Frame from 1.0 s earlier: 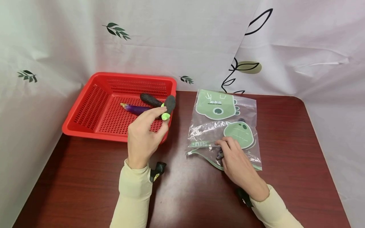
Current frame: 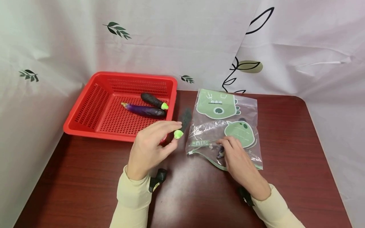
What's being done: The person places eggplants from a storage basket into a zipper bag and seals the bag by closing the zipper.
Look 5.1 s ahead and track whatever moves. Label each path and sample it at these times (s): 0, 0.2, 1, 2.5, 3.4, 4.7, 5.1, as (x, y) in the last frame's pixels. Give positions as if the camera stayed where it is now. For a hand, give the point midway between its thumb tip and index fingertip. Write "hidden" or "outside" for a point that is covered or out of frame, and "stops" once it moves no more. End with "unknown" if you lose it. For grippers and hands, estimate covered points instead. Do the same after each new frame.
short dark eggplant with bright green stem: (184, 122) (189, 127) (203, 143) (215, 148) (215, 145) (218, 141) (218, 139)
left hand: (176, 133) (180, 138) (193, 155) (210, 158) (213, 155) stops

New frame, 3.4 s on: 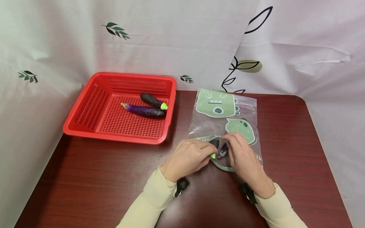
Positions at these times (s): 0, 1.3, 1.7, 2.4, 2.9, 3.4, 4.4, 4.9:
short dark eggplant with bright green stem: (214, 145) (217, 141) (217, 139) (220, 136) (221, 135) (222, 135) (225, 137) (226, 138)
left hand: (212, 155) (213, 157) (214, 154) (214, 153) (216, 153) (218, 154) (221, 159) (220, 159)

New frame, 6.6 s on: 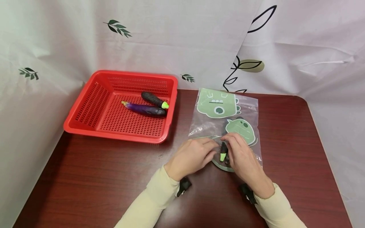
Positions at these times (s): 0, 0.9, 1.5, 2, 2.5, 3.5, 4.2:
left hand: (215, 151) (197, 135) (178, 126) (161, 116) (148, 109) (137, 101) (133, 98)

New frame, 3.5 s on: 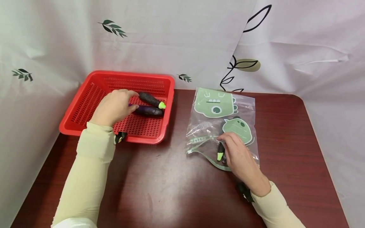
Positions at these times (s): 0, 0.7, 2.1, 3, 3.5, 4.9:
long purple eggplant: (142, 110) (142, 110) (141, 110) (140, 110) (138, 109) (131, 102)
left hand: (133, 102) (130, 99) (131, 108) (126, 110) (123, 109) (114, 103)

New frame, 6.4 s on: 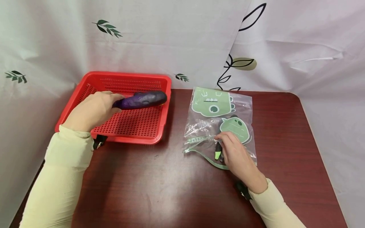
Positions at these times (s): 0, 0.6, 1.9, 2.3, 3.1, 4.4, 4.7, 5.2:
long purple eggplant: (136, 101) (146, 109) (173, 130) (177, 135) (181, 143) (190, 151) stops
left hand: (118, 107) (128, 114) (155, 135) (159, 140) (163, 150) (173, 158) (174, 159) (176, 164)

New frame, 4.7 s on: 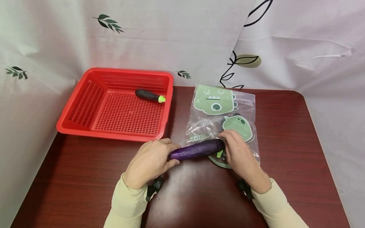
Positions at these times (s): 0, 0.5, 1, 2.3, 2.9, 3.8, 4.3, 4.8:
long purple eggplant: (193, 151) (195, 151) (197, 153) (204, 153) (209, 150) (212, 146) (214, 144) (215, 142)
left hand: (176, 158) (178, 162) (180, 167) (187, 169) (194, 168) (204, 162) stops

